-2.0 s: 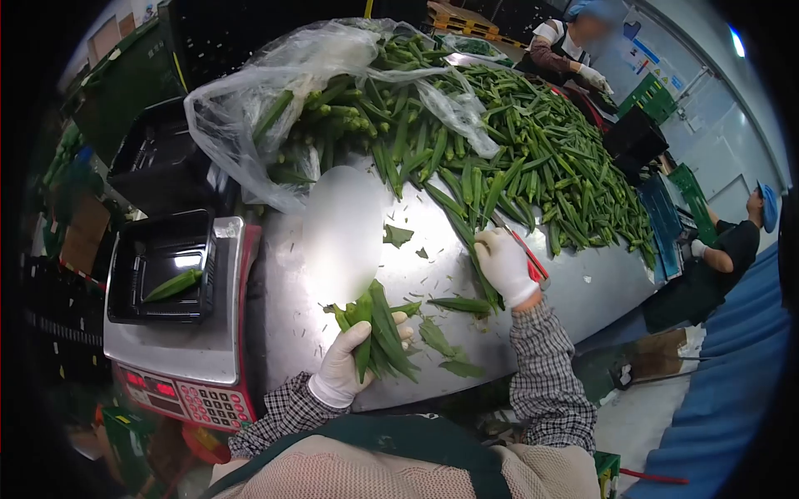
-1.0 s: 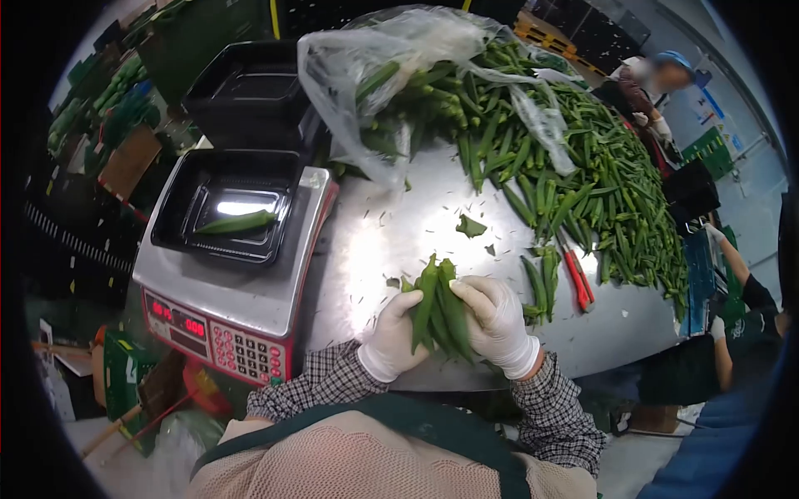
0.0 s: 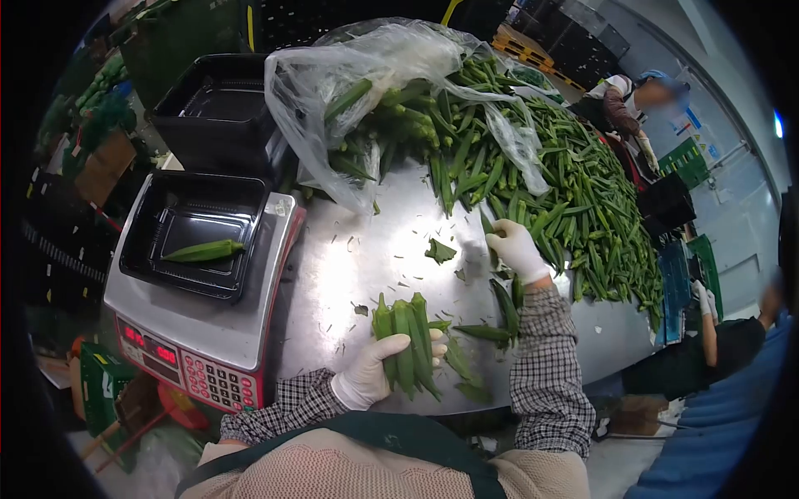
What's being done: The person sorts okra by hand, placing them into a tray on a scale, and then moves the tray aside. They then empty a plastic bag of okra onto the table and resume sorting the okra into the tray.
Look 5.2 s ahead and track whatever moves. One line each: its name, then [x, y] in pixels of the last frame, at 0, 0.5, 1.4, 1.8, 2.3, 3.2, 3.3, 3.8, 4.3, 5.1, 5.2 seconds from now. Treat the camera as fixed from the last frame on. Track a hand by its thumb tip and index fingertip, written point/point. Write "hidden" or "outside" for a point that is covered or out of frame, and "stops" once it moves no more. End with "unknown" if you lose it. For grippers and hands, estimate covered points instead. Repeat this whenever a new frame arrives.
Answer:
okra pod: [522, 303] [522, 303] [522, 303] [522, 303] [530, 300] [484, 288] [505, 275] [476, 324] [436, 330] [431, 328] [428, 327]
curved okra pod: [504, 306] [504, 306] [504, 306] [504, 306] [504, 306] [504, 306] [504, 306] [504, 306] [505, 299] [496, 302] [487, 315]
small okra pod: hidden hidden [591, 230] [575, 405] hidden hidden hidden hidden hidden hidden hidden
right hand: [490, 238]/[490, 230] [450, 339]/[437, 324] [576, 247]/[577, 244] [590, 405]/[596, 401] [532, 305]/[531, 310] [496, 296]/[496, 284] [516, 284]/[508, 277] [488, 317]/[467, 322] [505, 305]/[512, 294] [500, 311]/[502, 298] [492, 320]/[492, 308]

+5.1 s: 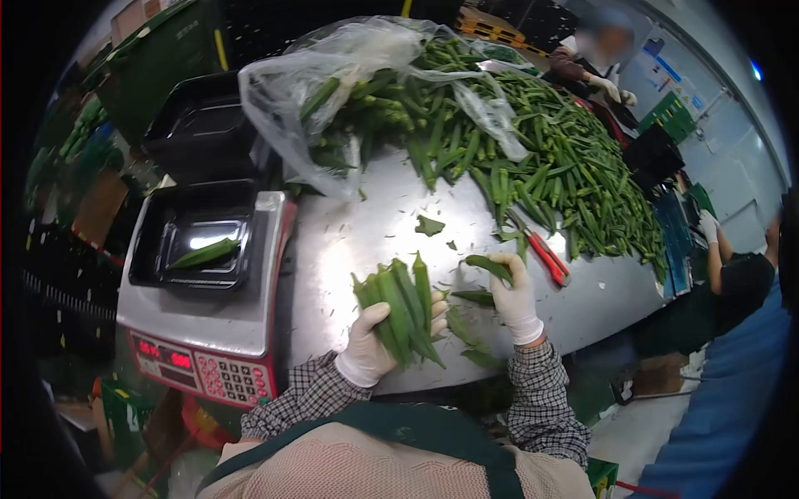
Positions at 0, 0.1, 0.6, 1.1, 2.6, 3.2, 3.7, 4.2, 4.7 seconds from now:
bunch of okra: [399, 309] [398, 310] [416, 338] [147, 251] [231, 230] [208, 234] stops
curved okra pod: [489, 266] [480, 277] [443, 321] hidden hidden hidden hidden hidden hidden
okra pod: hidden hidden hidden hidden [490, 276] [348, 231] [262, 199] hidden hidden
left hand: [384, 302]/[423, 284] [380, 302]/[422, 282] [392, 338]/[426, 308] [163, 310]/[107, 215] [211, 247]/[213, 230] [129, 266]/[127, 231] [93, 284]/[86, 257] [134, 192]/[134, 167] [191, 205]/[201, 188]
right hand: [494, 273]/[493, 259] [486, 281]/[483, 268] [438, 374]/[428, 365] [448, 359]/[447, 334] [504, 298]/[506, 292] [376, 259]/[370, 252] [280, 201]/[279, 189] [320, 246]/[319, 237] [326, 255]/[326, 243]

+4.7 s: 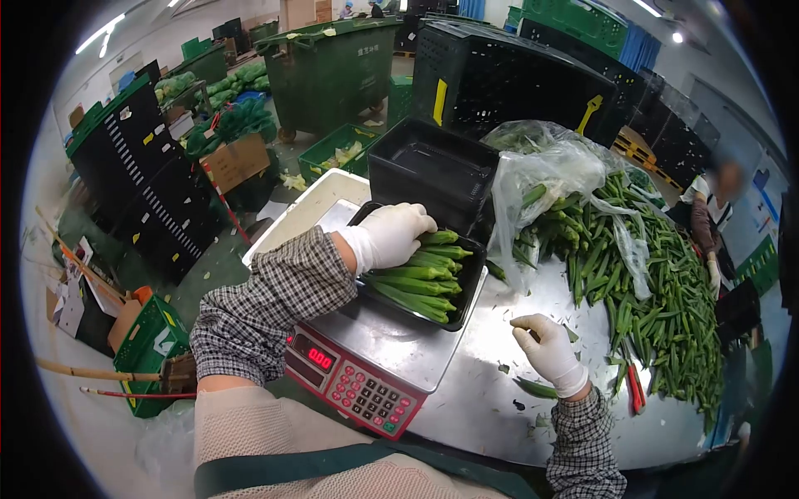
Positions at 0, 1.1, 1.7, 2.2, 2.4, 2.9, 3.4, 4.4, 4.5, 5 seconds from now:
bunch of okra: [421, 271] [480, 319] [664, 444] [672, 439] stops
black plastic tray: [412, 266] [466, 310] [665, 438] [673, 433] stops
black plastic tray: [434, 162] [443, 160] [361, 227] [361, 273] stops
okra pod: [537, 388] [537, 388] [537, 388] [537, 388] [543, 389] [599, 373] [583, 361] [374, 283] stops
left hand: [417, 241]/[430, 231] [412, 179]/[415, 161] [334, 290]/[338, 276] [520, 385]/[550, 362] [546, 391]/[542, 380] [621, 383]/[621, 381] [603, 374]/[601, 365] [553, 443]/[572, 419] [552, 450]/[569, 431] [545, 444]/[555, 437]
right hand: [515, 333]/[516, 324] [536, 344]/[524, 348] [658, 465]/[652, 469] [626, 444]/[640, 435] [584, 441]/[600, 428] [586, 446]/[598, 435] [585, 425]/[621, 392] [612, 380]/[631, 365] [609, 372]/[619, 362] [621, 351]/[621, 344]

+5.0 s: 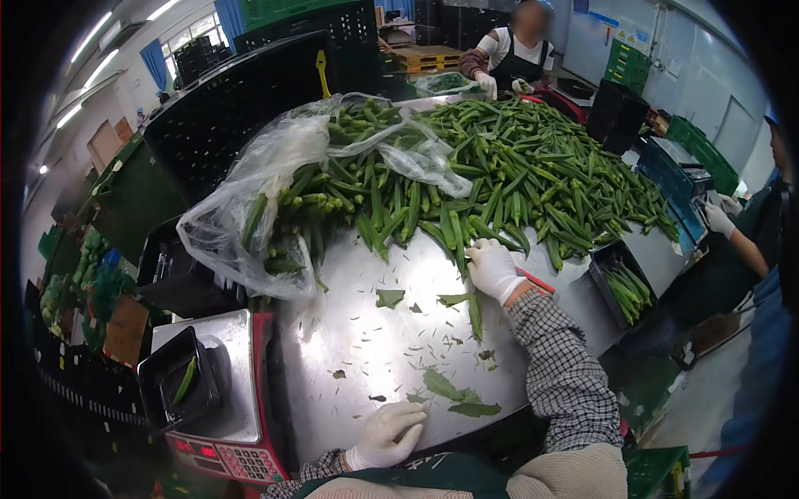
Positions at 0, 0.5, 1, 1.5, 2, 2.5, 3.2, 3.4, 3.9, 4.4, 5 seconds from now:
green leaf scraps: [456, 394] [456, 394] [456, 394] [456, 394] [456, 394] [456, 394] [456, 394] [456, 394] [437, 388] [474, 408] [474, 408]
leafy stem scrap: [468, 308] [468, 308] [468, 308] [468, 308] [468, 308] [468, 308] [468, 308] [468, 308] [468, 308] [462, 337] [467, 335]
right hand: [472, 264]/[469, 257] [531, 257]/[532, 229] [567, 260]/[584, 220] [494, 381]/[514, 352] [495, 378]/[513, 355] [495, 378]/[510, 358] [496, 377]/[510, 358] [500, 377]/[509, 357] [449, 393]/[450, 383] [477, 332]/[483, 326] [466, 285]/[463, 280]

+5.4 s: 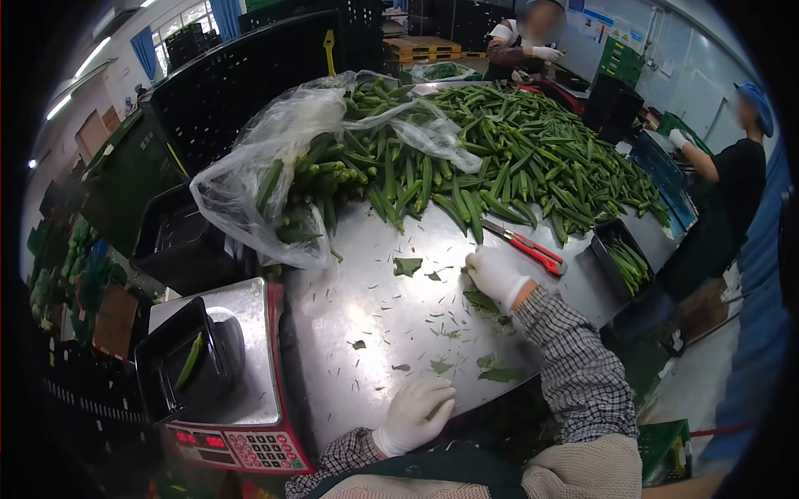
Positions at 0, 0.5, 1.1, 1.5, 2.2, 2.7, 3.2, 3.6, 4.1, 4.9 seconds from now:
clear plastic bag of okra: [287, 162] [287, 162] [287, 162] [287, 162] [287, 162] [287, 162] [287, 162] [287, 162] [291, 154] [299, 148]
left hand: [451, 402]/[453, 392] [449, 404]/[450, 395] [451, 408]/[453, 401] [451, 407]/[454, 399] [392, 402]/[361, 373] [403, 389]/[357, 357] [557, 431]/[556, 388] [496, 347]/[476, 323] [384, 176]/[358, 133] [264, 38]/[282, 33]
right hand: [471, 273]/[473, 270] [407, 232]/[405, 233] [508, 278]/[503, 281] [525, 316]/[521, 317] [501, 307]/[497, 306] [381, 345]/[375, 342] [597, 373]/[594, 375] [524, 330]/[527, 327] [541, 283]/[543, 265] [425, 146]/[427, 113]

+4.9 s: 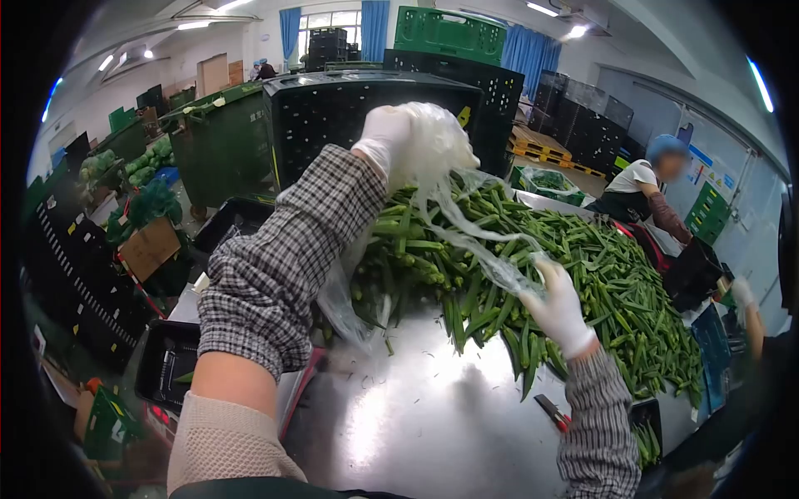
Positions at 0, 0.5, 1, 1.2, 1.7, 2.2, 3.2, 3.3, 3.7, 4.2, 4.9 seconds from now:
clear plastic bag of okra: [399, 225] [413, 241] [426, 241] [429, 240] [476, 299] [510, 345] [448, 319] [442, 317] [436, 342] [400, 306] [515, 240]
left hand: [414, 107]/[434, 110] [477, 137]/[483, 145] [644, 393]/[649, 375] [618, 470]/[623, 451] [522, 172]/[507, 107] [610, 226]/[609, 186] unknown
right hand: [523, 293]/[539, 260] [432, 174]/[438, 162] [577, 317]/[584, 321] [610, 339]/[613, 353] [646, 442]/[638, 430] [651, 447]/[632, 462] unknown

